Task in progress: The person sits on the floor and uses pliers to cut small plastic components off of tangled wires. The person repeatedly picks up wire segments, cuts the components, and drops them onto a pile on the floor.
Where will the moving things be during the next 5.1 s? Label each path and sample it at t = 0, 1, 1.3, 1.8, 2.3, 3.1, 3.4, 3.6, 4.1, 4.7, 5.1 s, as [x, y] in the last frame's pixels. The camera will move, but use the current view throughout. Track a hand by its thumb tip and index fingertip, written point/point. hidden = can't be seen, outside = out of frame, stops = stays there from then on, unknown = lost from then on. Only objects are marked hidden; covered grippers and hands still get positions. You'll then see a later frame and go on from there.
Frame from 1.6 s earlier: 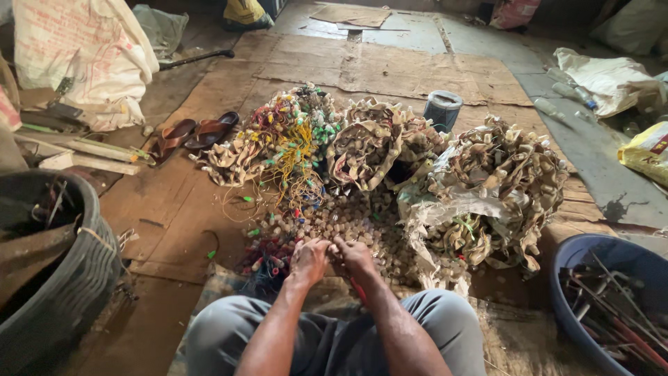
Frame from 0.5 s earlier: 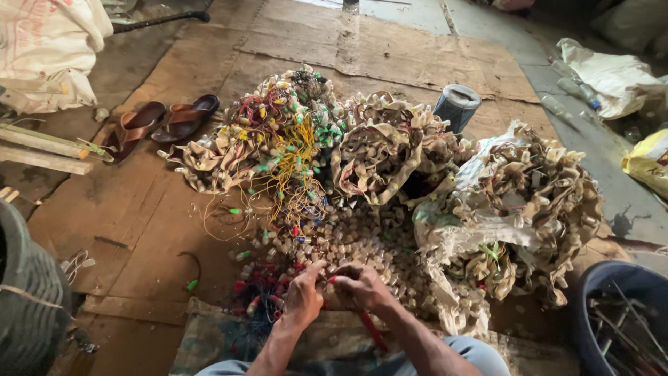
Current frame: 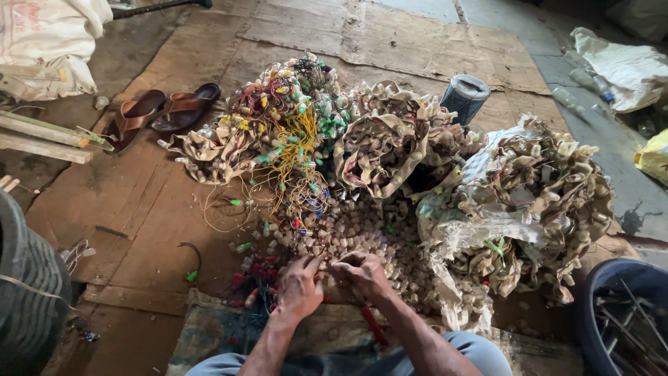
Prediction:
red-handled pliers: [368, 316] [364, 294] [352, 276] [334, 284] [333, 285] [356, 269] [350, 295] [347, 302] [352, 318] stops
left hand: [317, 278]/[319, 258] [315, 265]/[313, 259] [305, 257]/[302, 253] [300, 255]/[299, 252] [305, 262]/[303, 254] [303, 264]/[307, 244] [310, 272]/[302, 268] [307, 275]/[308, 268] [319, 283]/[319, 271] stops
right hand: [336, 264]/[336, 266] [367, 309]/[376, 305] [351, 292]/[357, 304] [336, 305]/[344, 306] [334, 302]/[341, 306] [352, 279]/[353, 287] [350, 302]/[355, 309] [350, 311]/[356, 318] [334, 271]/[330, 279] [334, 273]/[331, 276] [335, 278]/[332, 269]

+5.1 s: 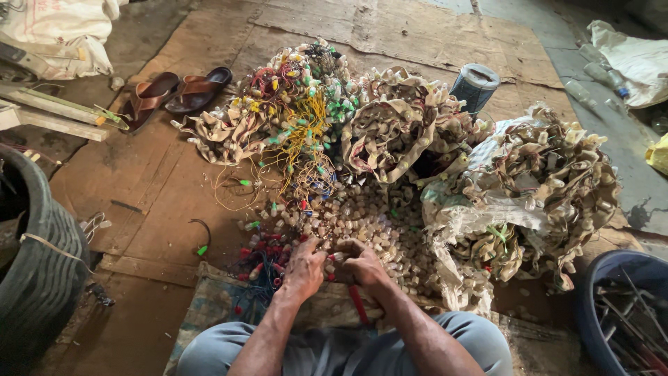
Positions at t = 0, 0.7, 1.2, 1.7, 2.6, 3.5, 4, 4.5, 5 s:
red-handled pliers: [355, 295] [355, 295] [355, 295] [355, 295] [349, 279] [340, 271] [339, 273] [337, 274] [333, 270]
left hand: [319, 262]/[323, 255] [313, 268]/[318, 259] [315, 268]/[323, 256] [324, 266]/[326, 256] [313, 245]/[313, 245] [306, 247]/[306, 254] [297, 243]/[300, 254] stops
right hand: [339, 258]/[337, 249] [336, 256]/[333, 252] [333, 265]/[332, 263] [336, 256]/[334, 255] [353, 292]/[353, 300] [355, 298]/[344, 287] [356, 297]/[353, 290] [347, 298]/[348, 289] [334, 289]/[336, 292]

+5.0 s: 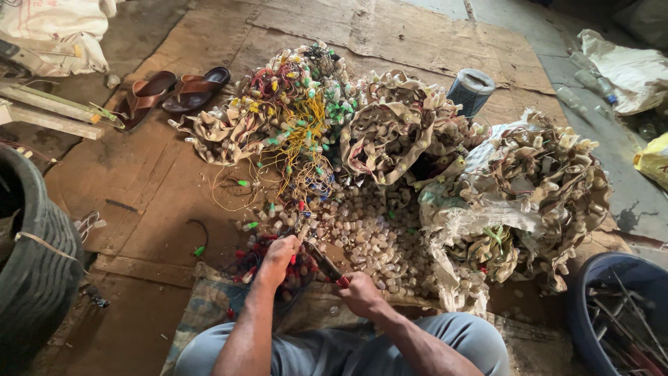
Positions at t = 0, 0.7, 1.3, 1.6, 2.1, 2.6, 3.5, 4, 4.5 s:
red-handled pliers: [332, 270] [332, 266] [336, 276] [346, 273] [376, 247] [362, 238] [393, 279] stops
left hand: [295, 242]/[297, 251] [300, 239]/[299, 237] [302, 253]/[303, 250] [298, 247]/[299, 245] [287, 238]/[293, 245] [292, 231]/[289, 228] [302, 257]/[296, 256] [317, 265]/[316, 258] [314, 262]/[312, 261]
right hand: [332, 290]/[334, 293] [337, 285]/[338, 286] [339, 290]/[337, 287] [329, 285]/[334, 291] [345, 270]/[344, 274] [353, 281]/[354, 281] [330, 270]/[332, 254] [323, 250]/[321, 255] [326, 251]/[323, 253]

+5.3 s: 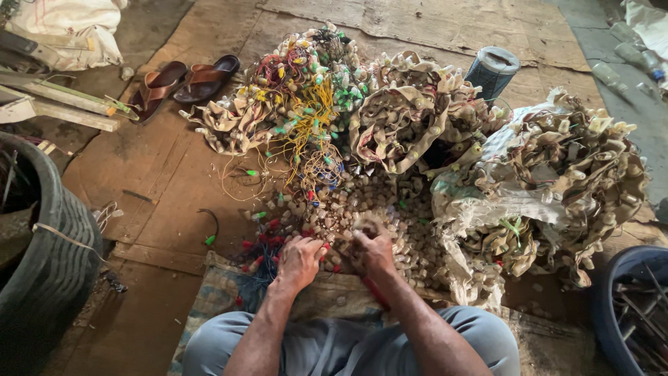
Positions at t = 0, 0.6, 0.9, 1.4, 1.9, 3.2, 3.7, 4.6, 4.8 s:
red-handled pliers: [374, 286] [374, 286] [374, 286] [359, 273] [332, 263] [335, 254] [365, 235] [367, 290] [367, 290]
left hand: [324, 249]/[322, 246] [313, 252]/[314, 229] [323, 242]/[322, 240] [309, 230]/[307, 226] [304, 225]/[303, 223] [310, 232]/[313, 229] [314, 239]/[317, 226] [327, 257]/[330, 254] [332, 259]/[331, 261]
right hand: [356, 233]/[361, 217] [340, 242]/[336, 243] [340, 249]/[341, 250] [367, 277]/[373, 279] [339, 276]/[344, 286] [336, 271]/[337, 277] [359, 246]/[359, 254] [343, 245]/[341, 257] [342, 243]/[342, 261]

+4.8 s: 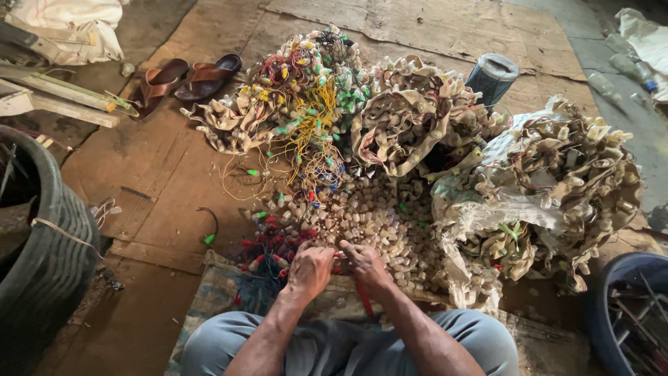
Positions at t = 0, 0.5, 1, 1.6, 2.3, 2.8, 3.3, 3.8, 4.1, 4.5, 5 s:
red-handled pliers: [362, 290] [362, 290] [362, 290] [362, 290] [362, 290] [356, 276] [345, 265] [346, 267] stops
tangled dark wire string with red bulbs: [268, 260] [270, 261] [271, 261] [299, 237] [273, 253] [266, 256] [267, 257] [263, 261] stops
left hand: [332, 259]/[330, 260] [324, 257]/[330, 254] [329, 255]/[327, 258] [341, 255]/[341, 239] [324, 243]/[323, 241] [320, 239]/[319, 236] [313, 231]/[314, 229] [313, 234]/[315, 228] stops
right hand: [342, 242]/[341, 260] [345, 249]/[341, 248] [355, 248]/[351, 237] [349, 245]/[344, 246] [357, 247]/[363, 245] [355, 280]/[360, 278] [352, 297]/[348, 285] [354, 293]/[344, 283] [352, 294]/[338, 279] [345, 303]/[343, 291] [345, 303]/[343, 290]

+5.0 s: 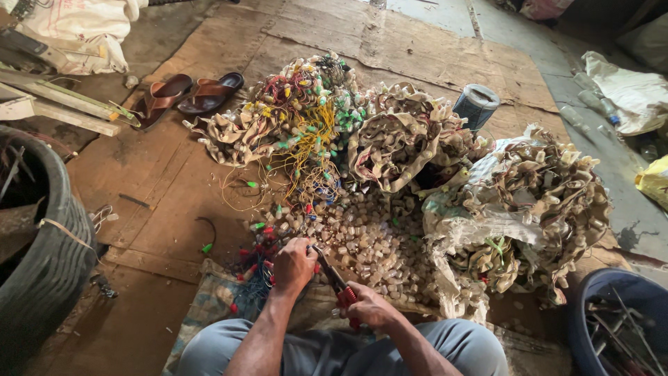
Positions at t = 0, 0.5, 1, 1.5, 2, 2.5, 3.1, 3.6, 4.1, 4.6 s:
red-handled pliers: [338, 283] [337, 283] [328, 272] [358, 257] [355, 263] [357, 273] [357, 273] [357, 273] [352, 269] [357, 260]
tangled dark wire string with red bulbs: [260, 269] [260, 269] [260, 262] [271, 261] [266, 266] [277, 263] [264, 259] [296, 185] [299, 258] [296, 256]
left hand: [314, 248]/[309, 242] [316, 251]/[313, 240] [311, 245]/[310, 241] [318, 250]/[314, 233] [310, 269]/[306, 267] [243, 227]/[251, 240] [226, 233]/[212, 230] [223, 224]/[240, 226] [270, 241]/[271, 243] [230, 248]/[223, 244]
right hand: [344, 313]/[341, 301] [340, 312]/[340, 299] [328, 285]/[333, 298] [356, 270]/[355, 273] [358, 285]/[361, 282] [318, 292]/[315, 278] [266, 277]/[272, 263] [346, 175]/[342, 168] [349, 274]/[352, 257] [347, 256]/[349, 247]

